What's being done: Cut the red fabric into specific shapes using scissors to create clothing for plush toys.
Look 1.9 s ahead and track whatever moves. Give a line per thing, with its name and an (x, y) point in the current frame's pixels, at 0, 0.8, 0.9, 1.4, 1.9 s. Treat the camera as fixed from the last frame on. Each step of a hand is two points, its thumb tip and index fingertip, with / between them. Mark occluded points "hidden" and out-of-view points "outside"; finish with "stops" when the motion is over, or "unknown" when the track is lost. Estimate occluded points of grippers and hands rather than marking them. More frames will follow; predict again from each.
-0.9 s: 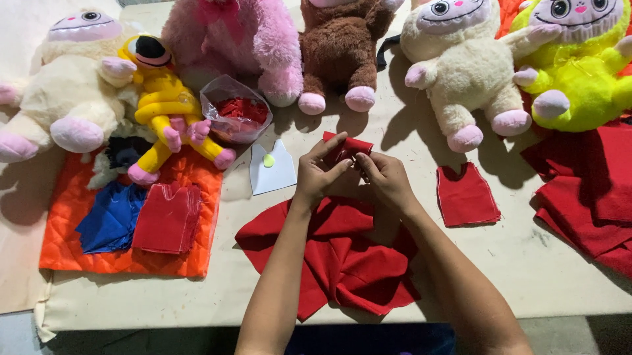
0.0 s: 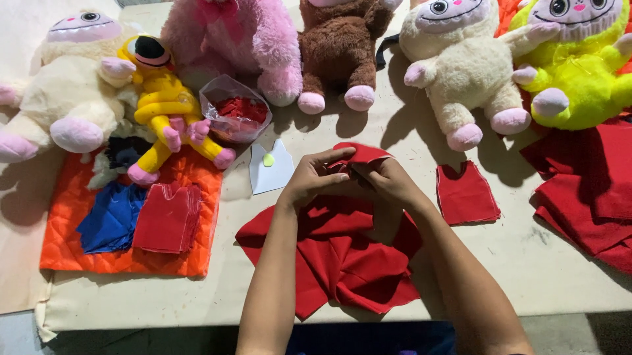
small red fabric piece: (361, 153) (344, 144) (348, 145) (370, 145) (367, 148)
small black scissors: (354, 171) (385, 144) (389, 141) (403, 139) (401, 141)
left hand: (351, 182)/(353, 153) (343, 170)/(335, 133) (346, 172)/(339, 134) (339, 159)/(339, 142) (244, 105)/(239, 88)
right hand: (353, 163)/(359, 185) (375, 153)/(370, 167) (384, 145)/(377, 148) (382, 144)/(389, 143) (379, 145)/(385, 146)

